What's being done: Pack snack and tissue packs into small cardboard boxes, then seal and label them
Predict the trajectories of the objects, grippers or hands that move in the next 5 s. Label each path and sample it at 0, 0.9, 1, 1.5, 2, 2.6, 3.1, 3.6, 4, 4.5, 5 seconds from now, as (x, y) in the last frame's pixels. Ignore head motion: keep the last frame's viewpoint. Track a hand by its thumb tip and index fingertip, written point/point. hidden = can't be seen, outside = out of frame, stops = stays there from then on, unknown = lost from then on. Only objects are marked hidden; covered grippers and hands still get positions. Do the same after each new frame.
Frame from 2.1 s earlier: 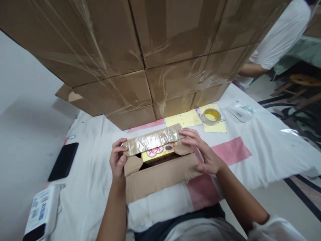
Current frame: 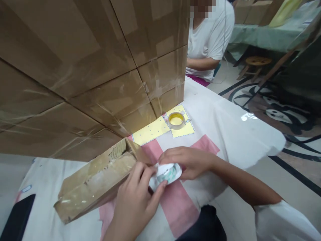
white tape dispenser: (166, 175) (166, 198) (166, 200) (162, 184) (161, 178) (162, 177) (161, 177) (162, 176) (167, 162) (205, 97) (201, 103)
left hand: (161, 180)/(157, 173) (158, 201)/(152, 216) (158, 203)/(152, 219) (152, 195)/(150, 208) (152, 188)/(151, 196) (153, 192)/(152, 198) (152, 190)/(151, 196) (152, 188)/(150, 195) (141, 191)/(140, 193) (138, 190)/(140, 192) (124, 198)/(129, 196)
right hand: (174, 176)/(157, 171) (175, 186)/(155, 189) (174, 189)/(155, 190) (174, 182)/(160, 178) (173, 179)/(159, 171) (173, 179)/(160, 170) (172, 179)/(160, 170) (171, 180)/(160, 170) (179, 170)/(169, 151) (202, 103)/(209, 97) (163, 148)/(163, 147)

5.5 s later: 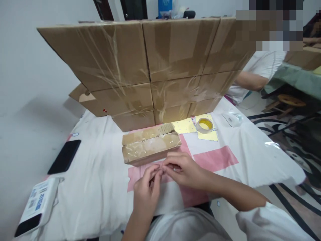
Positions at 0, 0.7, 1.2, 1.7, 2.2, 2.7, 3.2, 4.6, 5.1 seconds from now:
small worn cardboard box with torn flaps: (150, 145) (150, 146) (150, 144) (149, 145) (150, 146) (150, 146) (150, 146) (144, 147) (146, 146)
small blue-edged white label: hidden hidden hidden hidden (122, 178) (122, 177) (163, 182) (168, 149) (167, 146)
left hand: (159, 171)/(156, 164) (154, 153)/(149, 143) (155, 151)/(150, 143) (153, 155)/(148, 147) (129, 173)/(121, 167) (123, 176)/(121, 174) (159, 180)/(157, 176) (170, 159)/(157, 146) unknown
right hand: (163, 166)/(162, 170) (149, 136)/(152, 139) (149, 135)/(153, 135) (179, 149)/(175, 135) (186, 148)/(183, 143) (184, 150)/(181, 148) (165, 183)/(167, 189) (175, 156)/(168, 154) (174, 156)/(169, 152)

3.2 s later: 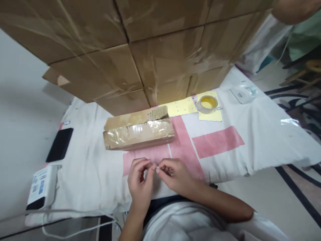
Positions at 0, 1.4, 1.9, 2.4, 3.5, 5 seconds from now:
small blue-edged white label: (156, 167) (163, 132) (162, 130) (164, 131) (165, 137) hidden
left hand: (151, 165)/(149, 162) (166, 143)/(150, 130) unknown
right hand: (158, 169)/(161, 175) (171, 140)/(163, 138) (170, 140)/(164, 136) (167, 131)/(162, 119) (164, 136)/(161, 121) (164, 142)/(158, 122)

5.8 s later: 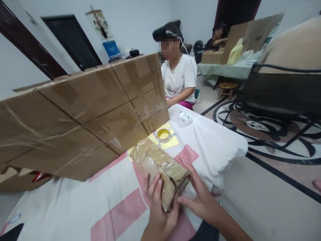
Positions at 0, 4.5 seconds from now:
red snack pack: (38, 177) outside
right hand: (177, 197)/(181, 163) (85, 238)/(77, 231)

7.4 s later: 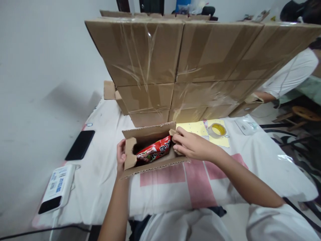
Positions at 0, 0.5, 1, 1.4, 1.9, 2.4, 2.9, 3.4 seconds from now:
white tape dispenser: (247, 126) (247, 126) (247, 126) (247, 126) (255, 129) (247, 132) (220, 169) (205, 167)
small cardboard box with glossy taped flaps: (152, 150) (152, 157) (165, 153) (167, 153) (172, 147) (177, 140) (172, 141) (172, 141)
left hand: (125, 154)/(125, 140) (130, 152)/(129, 147) (146, 158)/(142, 148) (150, 153)/(149, 148) unknown
right hand: (174, 146)/(175, 146) (178, 146)/(169, 137) (182, 152)/(187, 130) (189, 151)/(191, 132) (251, 131)/(264, 128) (245, 136)/(247, 128) (222, 176)/(213, 164) (207, 174)/(199, 165)

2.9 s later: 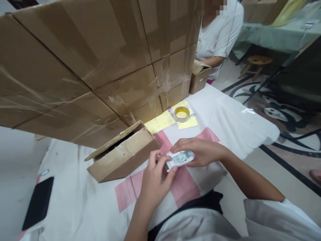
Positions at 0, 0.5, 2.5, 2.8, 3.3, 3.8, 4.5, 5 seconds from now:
white tape dispenser: (180, 159) (172, 161) (210, 104) (211, 104) (206, 106) stops
left hand: (173, 165)/(171, 161) (164, 163)/(164, 170) (157, 175)/(156, 178) (142, 175)/(140, 176) (137, 178)/(133, 175) (127, 156)/(105, 143) (129, 158)/(124, 147) (127, 159)/(120, 145)
right hand: (185, 164)/(170, 157) (177, 166)/(166, 162) (208, 106)/(213, 101) (206, 107)/(217, 97) (133, 181)/(132, 177) (120, 142)/(123, 144) (124, 142)/(125, 144) (124, 140)/(128, 129)

